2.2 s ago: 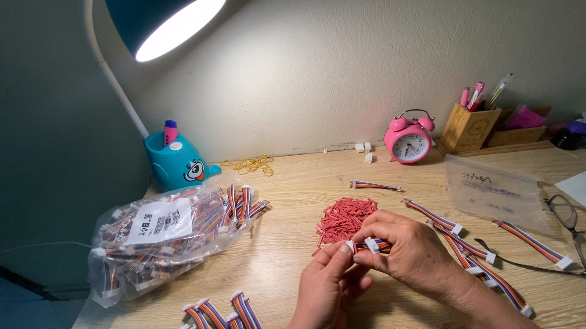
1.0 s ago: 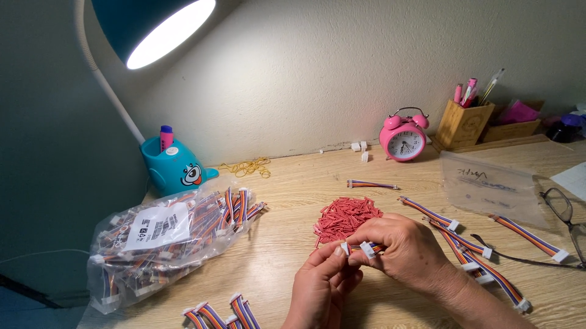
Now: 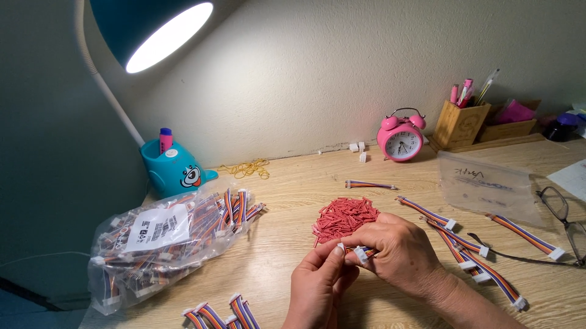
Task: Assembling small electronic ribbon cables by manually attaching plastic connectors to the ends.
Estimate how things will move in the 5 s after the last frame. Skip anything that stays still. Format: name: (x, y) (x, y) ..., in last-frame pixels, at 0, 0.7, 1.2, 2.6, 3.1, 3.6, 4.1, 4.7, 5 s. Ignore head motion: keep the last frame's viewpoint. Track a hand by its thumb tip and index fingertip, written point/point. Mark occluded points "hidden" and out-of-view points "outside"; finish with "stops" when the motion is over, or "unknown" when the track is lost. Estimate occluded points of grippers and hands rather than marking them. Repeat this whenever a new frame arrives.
multicolored ribbon cable with large white connector: (370, 253) (377, 236) (364, 247) (363, 251) (379, 229) (440, 210) (406, 204) (409, 215) (401, 224)
orange, purple and white ribbon cable: (353, 249) (359, 246) (358, 248) (359, 252) (355, 238) (244, 294) (252, 303) stops
orange, purple and white ribbon cable: (427, 212) (427, 212) (427, 212) (427, 212) (427, 212) (427, 212) (392, 197) (380, 209) (348, 203)
left hand: (341, 249)/(341, 242) (339, 245)/(335, 240) (345, 250)/(343, 239) (344, 254)/(344, 244) (326, 241)/(329, 229) (249, 258)/(249, 272) (385, 243)/(379, 228) (350, 226)/(356, 216) (321, 218)/(314, 209)
right hand: (343, 257)/(342, 245) (374, 249)/(358, 227) (361, 246)/(374, 259) (358, 250)/(373, 266) (376, 231)/(382, 245) (425, 220)/(443, 219) (384, 212)/(388, 219) (379, 217)/(374, 211) (389, 231)/(381, 230)

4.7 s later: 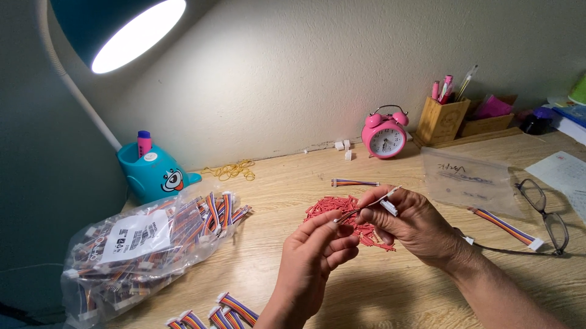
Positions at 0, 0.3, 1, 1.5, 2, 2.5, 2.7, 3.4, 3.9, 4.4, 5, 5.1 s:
multicolored ribbon cable with large white connector: (394, 211) (387, 221) (377, 229) (374, 236) (375, 227) (376, 215) (375, 215) (363, 232) (361, 240) (365, 230) stops
orange, purple and white ribbon cable: (364, 207) (332, 201) (328, 204) (328, 206) (331, 209) (340, 215) (339, 221) (342, 230) (341, 236) (345, 230) (344, 234) (344, 235)
left hand: (336, 225)/(341, 215) (307, 218)/(300, 208) (308, 220)/(301, 211) (311, 221)/(305, 211) (313, 224)/(307, 213) (322, 227)/(318, 217) (325, 227)/(323, 219) (336, 230)/(334, 220) (339, 236)/(334, 225) (337, 230)/(331, 223) (338, 234)/(336, 229) (337, 236)/(336, 230)
right hand: (364, 215)/(359, 208) (375, 228)/(368, 227) (371, 237)/(369, 232) (363, 244)/(377, 244) (359, 234)/(364, 238) (351, 230)/(343, 227) (352, 226)/(347, 227) (349, 240)/(336, 221) (348, 244)/(331, 226) (343, 240)/(339, 228) (345, 241)/(346, 233) (344, 242)/(346, 234)

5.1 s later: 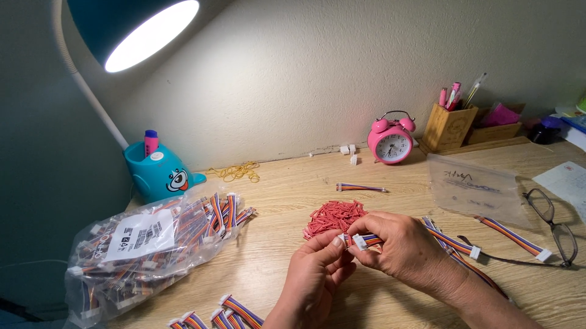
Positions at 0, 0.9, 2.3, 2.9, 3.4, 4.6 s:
multicolored ribbon cable with large white connector: (370, 240) (373, 242) (368, 243) (369, 245) (366, 249) (367, 223)
left hand: (342, 241)/(340, 235) (343, 241)/(342, 235) (341, 240)/(338, 234) (340, 239)/(342, 233) (343, 238)/(341, 235) (329, 233)/(328, 227)
right hand: (349, 247)/(351, 239) (345, 250)/(340, 238) (346, 248)/(345, 239) (344, 247)/(336, 237) (354, 244)/(336, 234) (355, 244)/(349, 215)

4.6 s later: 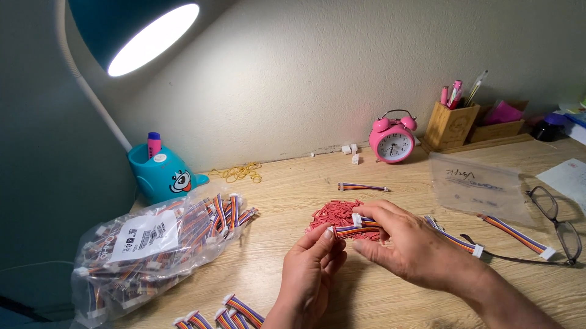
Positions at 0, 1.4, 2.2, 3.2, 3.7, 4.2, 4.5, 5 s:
multicolored ribbon cable with large white connector: (369, 222) (359, 237) (368, 236) (363, 241) (361, 241) (367, 241) stops
orange, purple and white ribbon cable: (355, 231) (350, 238) stops
left hand: (331, 232)/(330, 226) (339, 236)/(341, 228) (341, 237)/(340, 231) (343, 240)/(345, 235) stops
right hand: (356, 243)/(351, 214) (354, 238)/(357, 246) (366, 236)/(370, 246) (359, 241)/(362, 253) (358, 240)/(372, 255) (364, 239)/(378, 255) (361, 241)/(363, 250) (362, 240)/(367, 253)

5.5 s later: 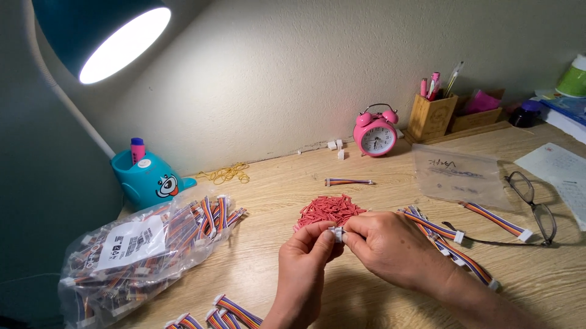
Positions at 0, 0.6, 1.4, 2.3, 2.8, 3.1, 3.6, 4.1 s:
multicolored ribbon cable with large white connector: (348, 235) (433, 212) (390, 204) (382, 235) (375, 229) (361, 222) (357, 239) (358, 243)
orange, purple and white ribbon cable: (336, 236) (229, 300) (242, 305) stops
orange, purple and white ribbon cable: (433, 225) (433, 225) (366, 216) (326, 222) (333, 232) (331, 241) (335, 247) (336, 249)
left hand: (331, 233)/(334, 226) (207, 276)/(223, 271) (349, 247)/(358, 243) (305, 236)/(303, 223) (307, 237)/(306, 226) (321, 241)/(324, 233) (331, 242)/(337, 247) (333, 245)/(337, 254)
right hand: (345, 236)/(359, 247) (419, 224)/(429, 210) (368, 222)/(371, 221) (377, 240)/(385, 244) (357, 240)/(354, 242) (339, 236)/(335, 235) (335, 245)/(334, 248) (337, 249)/(330, 250)

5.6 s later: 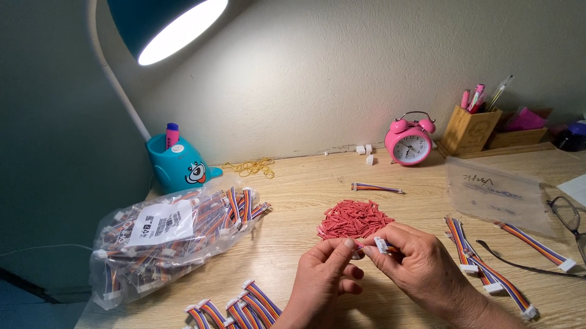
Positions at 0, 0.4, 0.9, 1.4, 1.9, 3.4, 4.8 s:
left hand: (350, 240)/(357, 247) (361, 251)/(360, 258) (356, 255)/(352, 239) (359, 257)/(358, 251) (360, 258)/(357, 251) (358, 254)/(362, 248) (350, 247)/(345, 241)
right hand: (365, 250)/(363, 250) (363, 264)/(355, 246) (374, 262)/(369, 247) (369, 266)/(363, 248) (361, 269)/(360, 256) (361, 262)/(358, 251) (382, 252)/(363, 238)

